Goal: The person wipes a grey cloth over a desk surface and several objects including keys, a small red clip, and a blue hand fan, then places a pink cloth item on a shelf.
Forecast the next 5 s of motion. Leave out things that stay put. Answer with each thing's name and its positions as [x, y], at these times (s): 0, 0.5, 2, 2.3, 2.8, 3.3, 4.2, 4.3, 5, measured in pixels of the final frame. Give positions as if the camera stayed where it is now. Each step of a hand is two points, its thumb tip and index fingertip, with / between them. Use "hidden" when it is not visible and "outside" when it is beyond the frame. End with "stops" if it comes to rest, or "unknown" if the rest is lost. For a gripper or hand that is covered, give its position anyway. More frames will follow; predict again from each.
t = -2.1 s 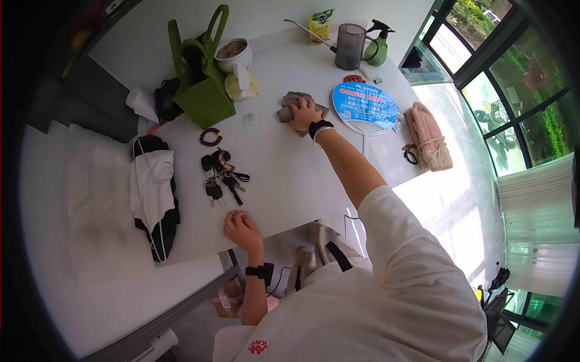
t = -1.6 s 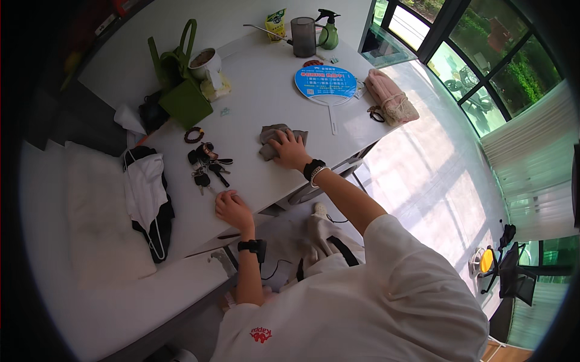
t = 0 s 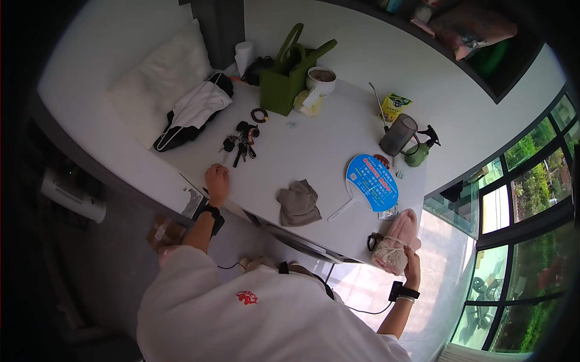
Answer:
pink mittens tied with cord: [397, 242] [396, 223] [237, 119] [212, 76] outside outside outside stops
left hand: [223, 170]/[224, 170] [301, 201]/[304, 188] [233, 113]/[241, 105] [201, 77]/[227, 78] outside outside outside outside outside
right hand: [407, 245]/[401, 247] [401, 235]/[405, 222] [254, 164]/[267, 151] [241, 138]/[257, 121] [266, 119]/[269, 104] [364, 200]/[353, 195] [366, 221]/[362, 215] [366, 222]/[361, 216] [349, 241]/[348, 235]

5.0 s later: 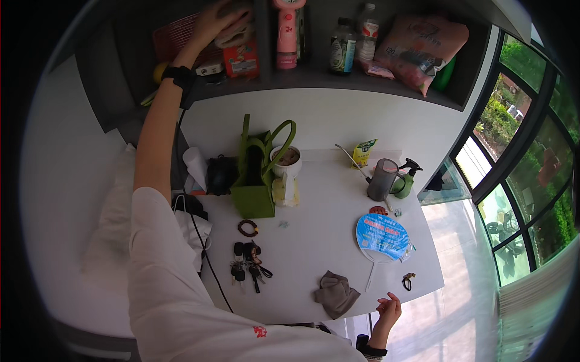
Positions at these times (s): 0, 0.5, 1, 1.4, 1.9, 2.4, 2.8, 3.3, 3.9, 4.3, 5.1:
grey cloth: [336, 294] [336, 294] [336, 294] [336, 294] [336, 294] [338, 290] [308, 289] [324, 274] [341, 263] [351, 285] [287, 264]
pink mittens tied with cord: [234, 24] [236, 21] [233, 31] [237, 37] [237, 37] hidden hidden hidden hidden hidden hidden
blue and red hand fan: [382, 237] [382, 237] [382, 237] [381, 237] [380, 245] [408, 256] [351, 272] [319, 286] [334, 292] [317, 295] [351, 277]
left hand: [231, 12]/outside [218, 13]/outside [237, 25]/[234, 7] [232, 98]/[239, 76] [294, 295]/[305, 289] [332, 304]/[336, 292] [303, 288]/[296, 285] [338, 285]/[335, 277] [343, 272]/[338, 265] [354, 300]/[359, 283] [268, 252]/[275, 249]
right hand: [392, 297]/[389, 291] [384, 292]/[379, 288] [378, 303]/[374, 299] [364, 275]/[375, 267] [370, 277]/[378, 272] [389, 292]/[378, 298] [353, 301]/[348, 309] [332, 313]/[333, 324] [346, 320]/[344, 330] [343, 322]/[344, 331] [369, 314]/[368, 307]

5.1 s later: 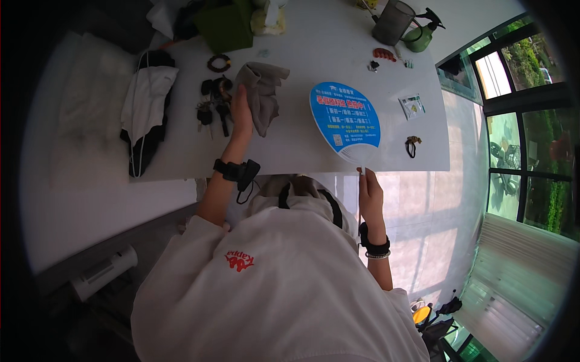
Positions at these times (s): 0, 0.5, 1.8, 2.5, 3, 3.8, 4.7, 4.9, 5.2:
grey cloth: [261, 92] [330, 145] [289, 136] [222, 149] [181, 159] hidden [184, 167] stops
blue and red hand fan: [345, 120] [316, 123] [395, 141] [199, 127] outside outside [201, 4] [197, 10] [203, 13]
left hand: [238, 80]/[250, 80] [337, 169]/[347, 149] [275, 133]/[275, 133] [178, 154]/[182, 154] [172, 156]/[173, 161] unknown
right hand: [363, 175]/[363, 167] [331, 178]/[332, 175] [409, 147]/[397, 169] [255, 104]/[266, 125] [200, 58]/[197, 60] [215, 22]/[228, 17] [207, 23]/[210, 2] [209, 36]/[209, 24] [211, 58]/[214, 52]

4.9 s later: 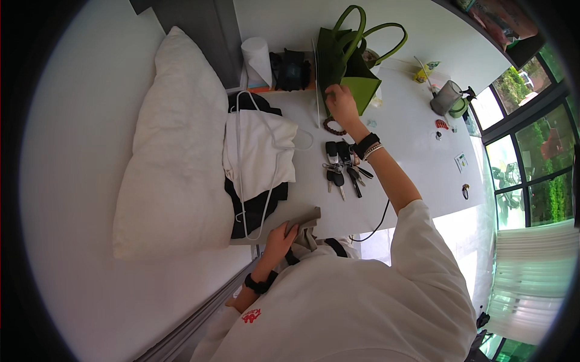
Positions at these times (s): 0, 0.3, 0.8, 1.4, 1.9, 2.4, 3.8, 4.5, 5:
blue and red hand fan: [315, 65] [302, 68] [318, 53] [322, 74] [324, 48] [328, 63] [304, 67] [326, 57] [326, 55]
right hand: [329, 97]/[327, 84] [309, 117]/[309, 111] [319, 92]/[319, 87] [333, 121]/[335, 101] [326, 86]/[330, 70] [320, 97]/[322, 90] [318, 121]/[323, 120] [317, 108]/[323, 114] [319, 110]/[320, 118]

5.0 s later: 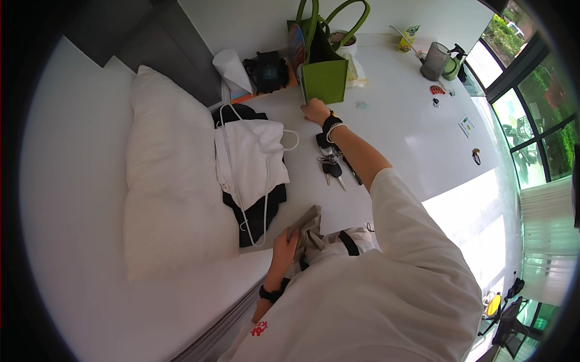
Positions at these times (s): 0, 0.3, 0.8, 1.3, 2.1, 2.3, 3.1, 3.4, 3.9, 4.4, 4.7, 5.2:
grey cloth: [308, 229] [316, 207] [374, 183] [380, 167] [440, 156] [427, 160] [416, 167] [411, 170] stops
dark hair tie with ornament: [476, 157] [476, 157] [476, 157] [476, 157] [471, 154] [475, 145] [439, 25] outside outside outside outside outside
left hand: [297, 228]/[295, 229] [308, 222]/[309, 217] [372, 198]/[370, 184] [392, 173]/[381, 156] [448, 170]/[444, 153] [435, 176]/[432, 158] unknown
right hand: [305, 103]/[308, 111] [327, 125]/[324, 131] [433, 171]/[429, 172] [469, 181]/[468, 178] [468, 149]/[469, 146] [475, 142]/[475, 139] [440, 16]/[433, 12] outside outside outside unknown

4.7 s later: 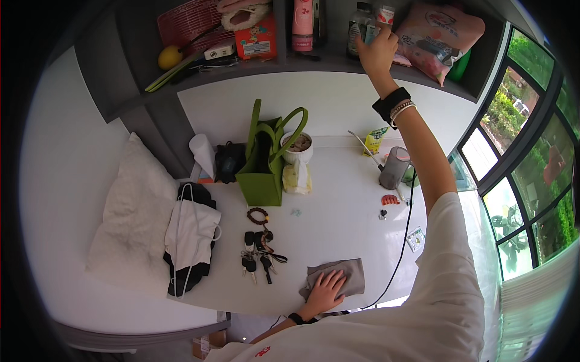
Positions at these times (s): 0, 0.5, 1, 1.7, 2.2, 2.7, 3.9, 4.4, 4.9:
grey cloth: [333, 279] [334, 279] [333, 280] [333, 279] [333, 280] [331, 280] [329, 223] [341, 217] [354, 269]
dark hair tie with ornament: [308, 57] [308, 57] [308, 57] [307, 57] [291, 54] [287, 55] hidden hidden hidden
clear bottle with dark cap: [361, 31] [325, 26] [319, 26] [318, 26] [318, 26] [318, 26] hidden hidden hidden
left hand: [344, 293]/[344, 276] [344, 293]/[344, 275] [343, 293]/[344, 276] [342, 292]/[343, 276] [342, 292]/[342, 276] [339, 293]/[340, 277] [339, 231]/[334, 217] [350, 221]/[343, 209] [364, 280]/[361, 264]
right hand: [360, 33]/[381, 21] [316, 42]/[340, 27] [311, 37]/[335, 27] [302, 54]/[306, 54] [294, 48]/[297, 38] [361, 58]/[368, 55] [447, 252]/[446, 242] [425, 256]/[422, 255] [380, 216]/[380, 205]

